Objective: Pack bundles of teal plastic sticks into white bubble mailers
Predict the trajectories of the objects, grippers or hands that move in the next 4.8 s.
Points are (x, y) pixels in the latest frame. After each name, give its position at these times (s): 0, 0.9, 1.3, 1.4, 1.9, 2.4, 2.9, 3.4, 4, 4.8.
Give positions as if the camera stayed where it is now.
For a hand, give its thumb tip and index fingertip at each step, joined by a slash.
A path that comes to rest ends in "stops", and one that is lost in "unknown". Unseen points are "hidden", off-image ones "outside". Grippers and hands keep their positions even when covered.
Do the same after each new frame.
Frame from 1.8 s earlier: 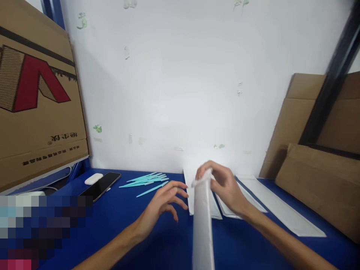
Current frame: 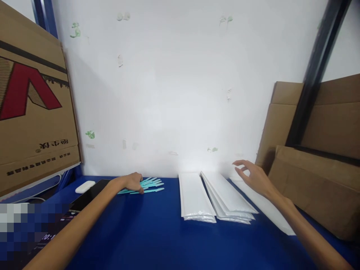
bundle of teal plastic sticks: (143, 185) (145, 180) (156, 193) (155, 195) (156, 199) (156, 203) (158, 204) (155, 207) stops
left hand: (146, 190)/(145, 183) (155, 179)/(155, 181) (169, 196)/(165, 205) (170, 195)/(164, 210) (172, 198)/(163, 212) (170, 194)/(169, 204) (166, 189)/(170, 215) (168, 193)/(168, 220) (170, 202)/(166, 217) (169, 202)/(167, 212)
right hand: (237, 168)/(234, 166) (193, 170)/(186, 159) (161, 193)/(157, 170) (162, 193)/(155, 175) (159, 208)/(153, 178) (165, 189)/(169, 196) (164, 190)/(164, 194) (165, 188)/(164, 195) (166, 189)/(159, 189) (166, 192)/(156, 186)

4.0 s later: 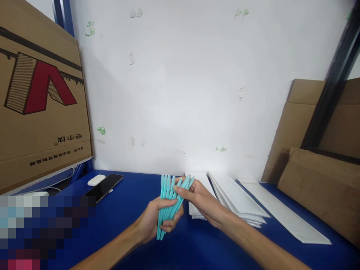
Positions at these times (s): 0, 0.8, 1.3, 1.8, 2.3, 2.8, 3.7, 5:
bundle of teal plastic sticks: (170, 202) (169, 203) (170, 203) (170, 204) (170, 204) (170, 205) (170, 206) (161, 199)
left hand: (180, 199)/(176, 214) (178, 199)/(177, 209) (178, 201)/(176, 214) (178, 202)/(177, 218) (180, 203)/(176, 220) (180, 204)/(176, 222) (180, 204)/(173, 220) (162, 214)/(158, 203)
right hand: (178, 186)/(169, 186) (177, 189)/(167, 183) (176, 190)/(167, 188) (176, 191)/(171, 194) (177, 190)/(175, 192) (176, 193)/(173, 193) (176, 194)/(178, 200) (231, 232)/(219, 225)

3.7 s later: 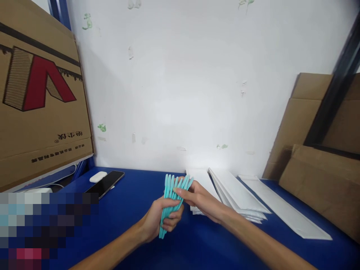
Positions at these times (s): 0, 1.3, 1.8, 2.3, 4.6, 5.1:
bundle of teal plastic sticks: (172, 202) (162, 196) hidden hidden (167, 222) (163, 173)
clear plastic jar of teal sticks: hidden outside outside hidden hidden (188, 215)
white round jar lid: hidden outside outside hidden hidden (184, 193)
left hand: (182, 201)/(174, 216) (163, 209)/(159, 200) unknown
right hand: (177, 191)/(179, 196) (232, 227)/(220, 221) (240, 236)/(237, 221) (246, 237)/(237, 232) unknown

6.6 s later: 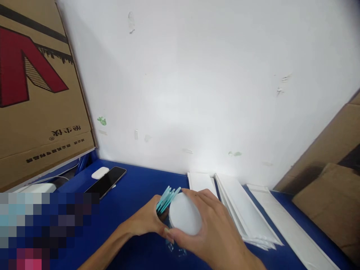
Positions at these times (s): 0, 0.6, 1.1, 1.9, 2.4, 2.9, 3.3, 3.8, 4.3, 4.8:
bundle of teal plastic sticks: (165, 202) (164, 199) (166, 202) (166, 203) (163, 207) (165, 206) (167, 205) (168, 208) (156, 192) (153, 194)
clear plastic jar of teal sticks: (180, 237) (182, 231) (183, 230) (185, 227) (183, 227) (184, 226) (185, 225) (187, 225) (180, 192) (174, 184)
white round jar lid: (185, 214) (187, 205) (187, 205) (188, 205) (190, 204) (194, 203) (194, 204) (194, 208) (208, 173) (179, 210)
left hand: (173, 243)/(179, 215) (178, 233)/(182, 206) (178, 230)/(175, 218) (179, 238)/(175, 223) (177, 243)/(174, 226) unknown
right hand: (173, 229)/(181, 192) (179, 227)/(182, 184) (174, 215)/(190, 184) (180, 218)/(190, 194) (178, 234)/(182, 192) (185, 238)/(189, 175) (186, 239)/(186, 177) (185, 241)/(180, 186) (202, 179)/(205, 164) (198, 190)/(194, 183)

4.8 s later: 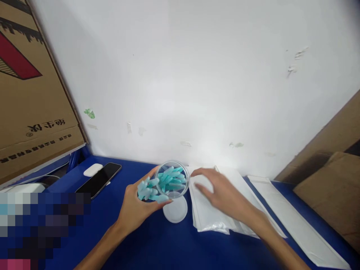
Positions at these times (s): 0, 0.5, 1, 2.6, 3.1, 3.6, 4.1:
bundle of teal plastic sticks: (148, 192) (155, 203) (153, 195) hidden (151, 198) (116, 172) (124, 173)
clear plastic jar of teal sticks: (170, 181) (171, 189) (169, 180) (151, 174) stops
white round jar lid: (175, 208) (175, 208) (175, 208) (175, 208) (175, 208) (171, 208) (160, 151)
single teal plastic stick: hidden (177, 186) (186, 175) (189, 188) (160, 215) hidden hidden
right hand: (196, 187)/(192, 178) (192, 190)/(186, 192) (210, 178)/(206, 179) (210, 169)/(209, 175) (168, 252)/(163, 250) (158, 224)/(163, 196) (157, 159)/(174, 150)

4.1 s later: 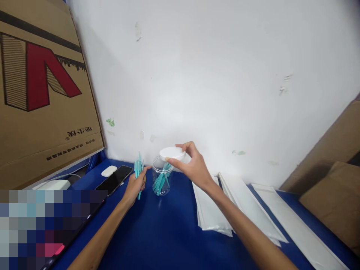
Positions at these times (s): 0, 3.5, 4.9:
bundle of teal plastic sticks: (138, 173) (155, 184) (163, 198)
white bubble mailer: (291, 227) (208, 191) (185, 256)
left hand: (149, 168)/(148, 175) (167, 183)/(158, 193) (175, 195)/(172, 204)
right hand: (170, 160)/(183, 154) (205, 197)/(207, 180) (182, 185)/(170, 192)

